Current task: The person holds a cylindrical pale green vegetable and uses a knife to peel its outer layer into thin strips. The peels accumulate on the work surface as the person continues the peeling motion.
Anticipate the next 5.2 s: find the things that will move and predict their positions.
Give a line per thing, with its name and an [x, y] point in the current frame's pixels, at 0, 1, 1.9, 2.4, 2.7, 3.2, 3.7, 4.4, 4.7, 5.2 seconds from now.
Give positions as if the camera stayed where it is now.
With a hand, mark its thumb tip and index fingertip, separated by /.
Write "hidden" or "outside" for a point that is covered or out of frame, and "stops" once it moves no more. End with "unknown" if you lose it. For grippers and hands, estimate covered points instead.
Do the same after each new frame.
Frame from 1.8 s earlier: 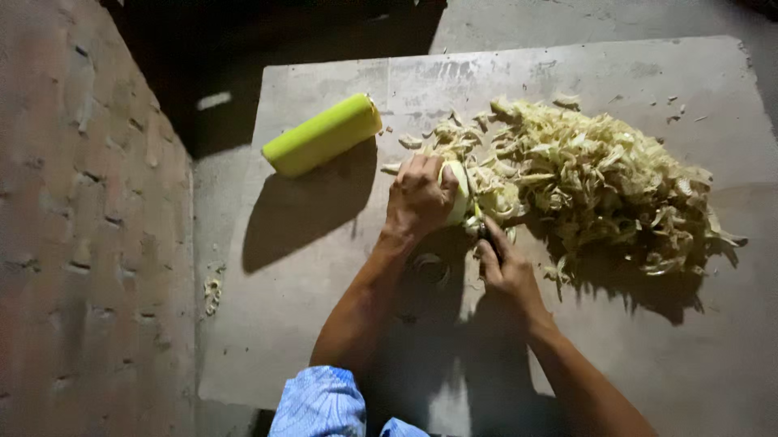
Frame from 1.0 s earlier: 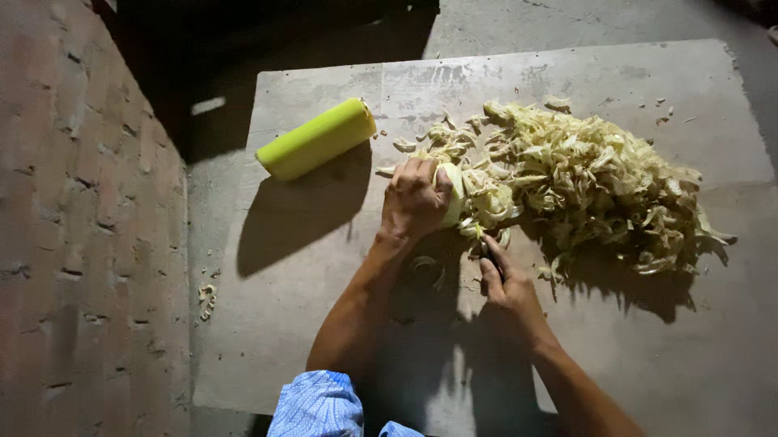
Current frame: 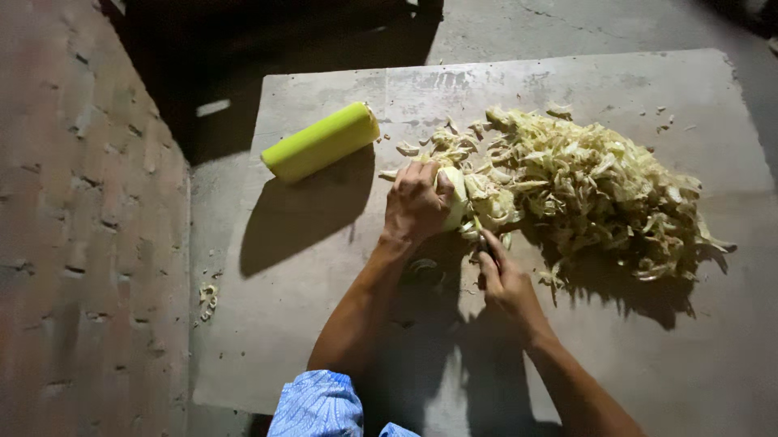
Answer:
knife with dark handle: [477, 223] [484, 211] [485, 236] [475, 215] [474, 211] [470, 203] [479, 225] [483, 226] [475, 206] [480, 210]
right hand: [484, 261]/[485, 234] [492, 243]/[488, 222] [497, 276]/[495, 244] [485, 243]/[484, 217] [486, 240]/[485, 214] [482, 236]/[481, 212] [492, 260]/[492, 236] [495, 257]/[494, 233] [483, 227]/[483, 205] [487, 232]/[486, 209]

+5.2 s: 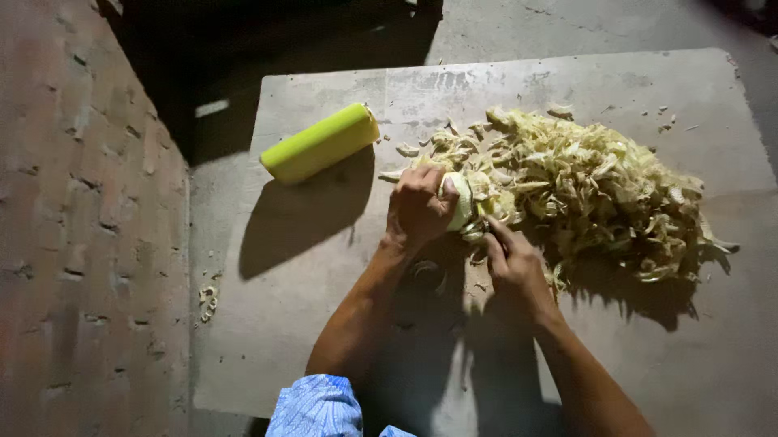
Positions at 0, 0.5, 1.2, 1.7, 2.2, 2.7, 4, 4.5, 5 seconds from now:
knife with dark handle: [481, 212] [486, 220] [477, 233] [478, 236] [468, 205] [480, 233] [482, 231] [483, 229] [478, 209]
right hand: [488, 234]/[487, 211] [498, 249]/[493, 226] [490, 264]/[490, 239] [488, 266]/[487, 240] [480, 230]/[479, 206] [489, 261]/[490, 238] [495, 265]/[495, 245] [490, 255]/[491, 230] [482, 221]/[483, 200]

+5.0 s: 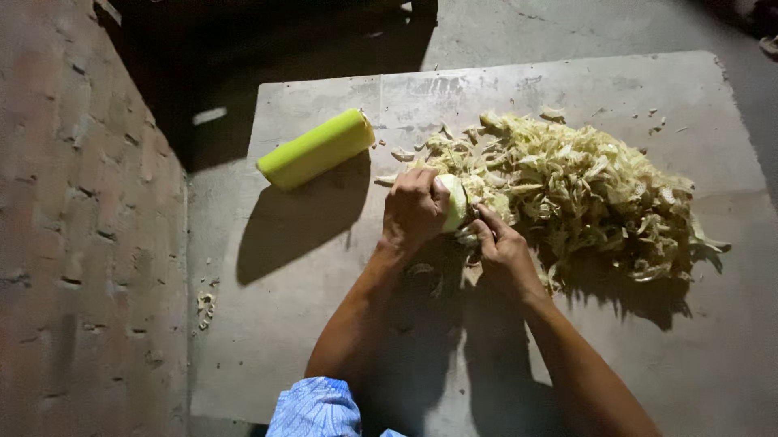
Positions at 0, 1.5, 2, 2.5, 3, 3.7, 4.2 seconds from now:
knife with dark handle: [473, 211] [481, 254] [475, 244] [476, 241] [474, 224] [476, 226] [469, 209]
right hand: [477, 223]/[477, 202] [490, 293]/[490, 262] [486, 282]/[486, 253] [489, 275]/[489, 245] [486, 256]/[482, 232] [487, 254]/[487, 228] [479, 231]/[476, 206]

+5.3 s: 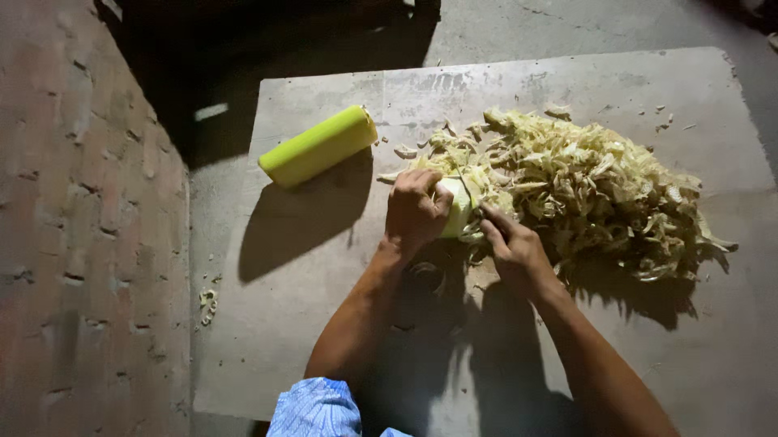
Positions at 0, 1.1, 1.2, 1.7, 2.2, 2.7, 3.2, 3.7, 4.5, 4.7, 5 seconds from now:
knife with dark handle: [475, 206] [489, 213] [492, 220] [484, 244] [475, 233] [481, 237] [471, 207] [473, 212] [476, 203] [473, 196] [482, 220]
right hand: [488, 225]/[483, 206] [499, 237]/[496, 213] [504, 255]/[499, 228] [500, 286]/[494, 257] [491, 269]/[485, 238] [495, 271]/[490, 244] [481, 235]/[479, 207] [490, 242]/[485, 220] [490, 228]/[483, 209] [486, 214]/[481, 195] [497, 245]/[489, 225]

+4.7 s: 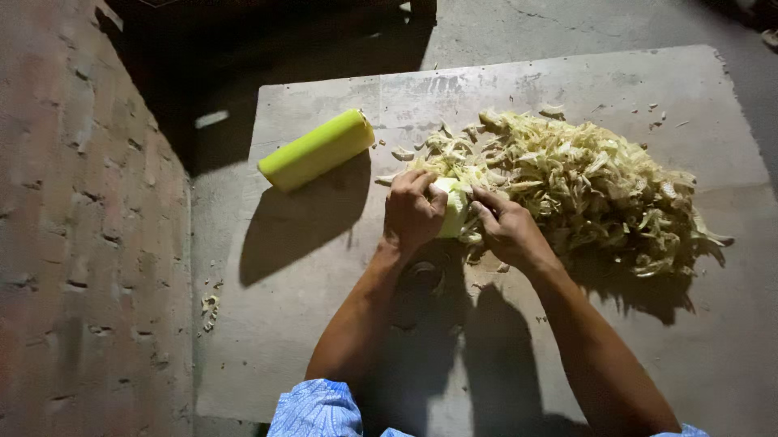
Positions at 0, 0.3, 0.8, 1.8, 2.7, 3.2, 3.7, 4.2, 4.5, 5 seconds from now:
knife with dark handle: [469, 194] [478, 218] [478, 240] [467, 202] [472, 215] [471, 211] [479, 230] [469, 203] [475, 229] [469, 201]
right hand: [483, 212]/[477, 194] [494, 242]/[486, 223] [485, 271]/[482, 243] [475, 220]/[473, 193] [481, 237]/[478, 215] [478, 232]/[478, 208] [487, 254]/[484, 230] [474, 221]/[473, 199] [484, 257]/[478, 229] [480, 227]/[475, 206]

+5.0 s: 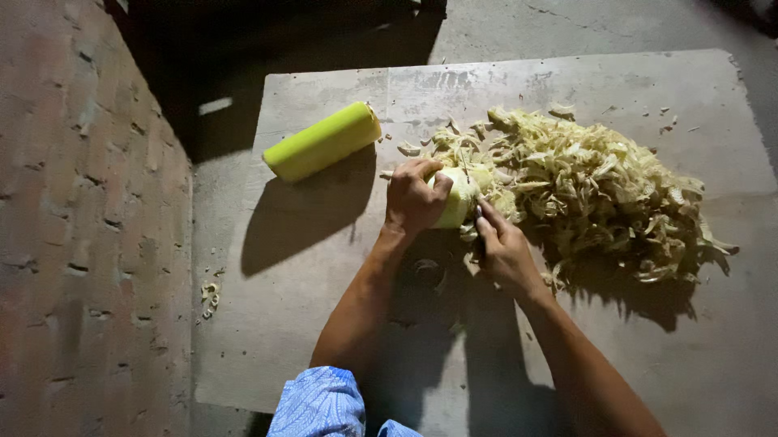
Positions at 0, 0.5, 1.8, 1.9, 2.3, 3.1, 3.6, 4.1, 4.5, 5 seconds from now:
knife with dark handle: [475, 199] [472, 196] [474, 225] [476, 226] [482, 234] [472, 237] [460, 203] [453, 188] [472, 222] [468, 209]
left hand: [441, 174]/[439, 165] [440, 176]/[440, 168] [434, 185]/[433, 163] [432, 194]/[431, 172] [435, 177]/[420, 162] stops
right hand: [485, 226]/[481, 204] [482, 220]/[479, 196] [483, 249]/[478, 232] [482, 254]/[480, 230] [489, 264]/[489, 233] [503, 290]/[488, 247] [488, 249]/[469, 210] [488, 243]/[468, 198] [495, 263]/[486, 229] [484, 245]/[478, 208]

